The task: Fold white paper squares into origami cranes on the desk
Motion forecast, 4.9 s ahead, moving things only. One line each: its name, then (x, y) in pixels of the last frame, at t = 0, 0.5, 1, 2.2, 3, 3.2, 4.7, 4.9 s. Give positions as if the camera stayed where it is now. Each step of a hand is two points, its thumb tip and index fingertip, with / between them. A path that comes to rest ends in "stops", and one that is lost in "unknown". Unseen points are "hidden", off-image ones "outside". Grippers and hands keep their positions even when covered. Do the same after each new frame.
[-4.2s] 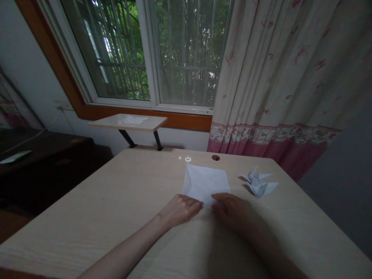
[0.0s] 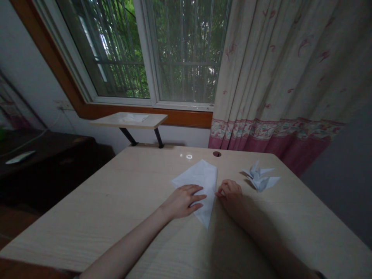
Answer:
right hand: (222, 190)/(219, 193) (223, 192)/(219, 196) (223, 193)/(219, 197) (218, 206)/(216, 208) (215, 219)/(215, 219) (214, 222)/(215, 222) (220, 193)/(218, 199) (219, 193)/(218, 199)

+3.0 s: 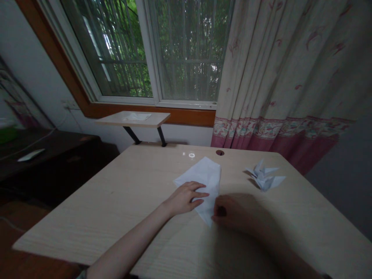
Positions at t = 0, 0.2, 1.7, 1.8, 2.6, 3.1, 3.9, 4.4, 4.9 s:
left hand: (204, 201)/(210, 196) (203, 201)/(210, 196) (203, 201)/(210, 196) (202, 201)/(209, 197) (201, 200)/(208, 198) (206, 214)/(210, 199) (202, 192)/(200, 193) (196, 182)/(193, 186) (196, 188)/(205, 178)
right hand: (218, 217)/(219, 217) (217, 221)/(218, 220) (223, 192)/(221, 198) (223, 192)/(221, 197) (227, 203)/(218, 199) (221, 197)/(219, 198) (221, 193)/(219, 196) (222, 189)/(221, 192) (221, 191)/(218, 189)

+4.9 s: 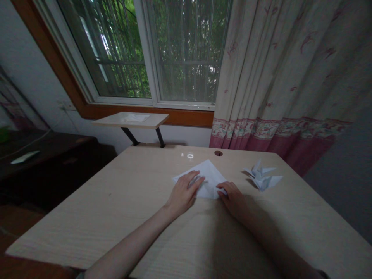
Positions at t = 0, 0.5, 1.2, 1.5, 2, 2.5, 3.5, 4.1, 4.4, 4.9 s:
white square paper sheet: (206, 181) (205, 180) (207, 180) (209, 182) (211, 182) (214, 185) stops
left hand: (195, 189)/(203, 179) (200, 196)/(213, 190) (199, 194)/(208, 188) (194, 190)/(205, 186) (196, 192)/(206, 186) (194, 196)/(206, 194) (197, 191)/(198, 190) (198, 192)/(198, 190) (198, 192)/(197, 191) (200, 198)/(197, 195)
right hand: (220, 191)/(217, 189) (221, 194)/(213, 187) (221, 195)/(215, 191) (221, 197)/(216, 196) (220, 200)/(212, 189) (221, 199)/(210, 194) (216, 202)/(208, 196) stops

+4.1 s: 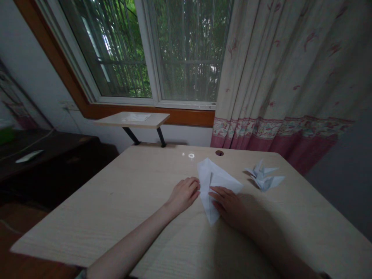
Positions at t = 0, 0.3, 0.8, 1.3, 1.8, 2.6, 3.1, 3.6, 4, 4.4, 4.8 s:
left hand: (199, 191)/(199, 190) (199, 192)/(198, 191) (201, 198)/(198, 195) (203, 206)/(195, 202) (206, 215)/(196, 212) (210, 228)/(197, 217) (212, 227)/(197, 217) (204, 202)/(207, 203) (203, 199)/(209, 193) (205, 199)/(203, 198) (204, 197)/(205, 192)
right hand: (217, 201)/(209, 195) (217, 201)/(209, 195) (218, 201)/(209, 195) (218, 201)/(208, 195) (218, 201)/(209, 196) (218, 201)/(209, 196) (219, 201)/(209, 196) (220, 200)/(211, 194) (224, 196)/(216, 189) (225, 193)/(218, 187) (225, 194)/(218, 187)

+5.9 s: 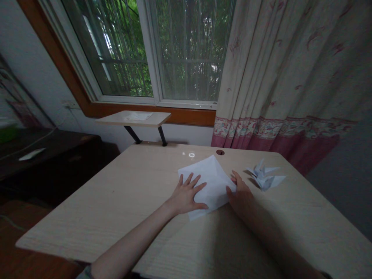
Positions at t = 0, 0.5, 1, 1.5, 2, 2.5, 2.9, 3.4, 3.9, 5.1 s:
white square paper sheet: (208, 184) (208, 185) (207, 192) (201, 196) (199, 198) (197, 200) (201, 198) (205, 195) (208, 197) (209, 197)
left hand: (208, 211)/(206, 184) (207, 201)/(204, 182) (205, 196)/(200, 179) (191, 175)/(190, 166) (188, 177)/(193, 172) (196, 183)/(199, 179) (198, 187)/(202, 181) (199, 187)/(201, 185) (204, 194)/(206, 188) (206, 200)/(211, 187)
right hand: (228, 184)/(232, 171) (228, 186)/(229, 172) (229, 188)/(227, 177) (221, 205)/(217, 190) (217, 212)/(209, 192) (209, 217)/(201, 199) (212, 206)/(204, 200) (218, 199)/(211, 191) (220, 197)/(211, 187) (214, 199)/(212, 185)

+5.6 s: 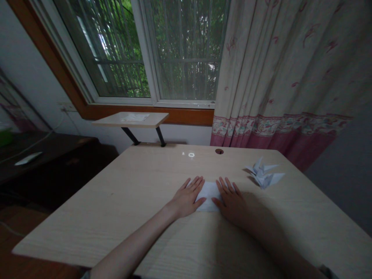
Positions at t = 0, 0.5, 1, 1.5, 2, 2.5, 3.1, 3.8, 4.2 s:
white square paper sheet: (209, 196) (209, 196) (210, 197) (209, 192) (210, 195) (208, 200) (208, 191) (207, 188) (207, 188)
left hand: (206, 199)/(206, 182) (204, 206)/(208, 188) (204, 211)/(207, 197) (202, 200)/(204, 201) (198, 192)/(203, 189) (194, 189)/(199, 187) (199, 187)/(200, 178) (203, 201)/(203, 180) (204, 210)/(203, 181)
right hand: (213, 198)/(216, 183) (215, 200)/(214, 184) (215, 201)/(214, 184) (218, 194)/(214, 185) (225, 193)/(217, 188) (231, 190)/(225, 188) (226, 184)/(222, 172) (226, 186)/(229, 179) (226, 186)/(225, 176)

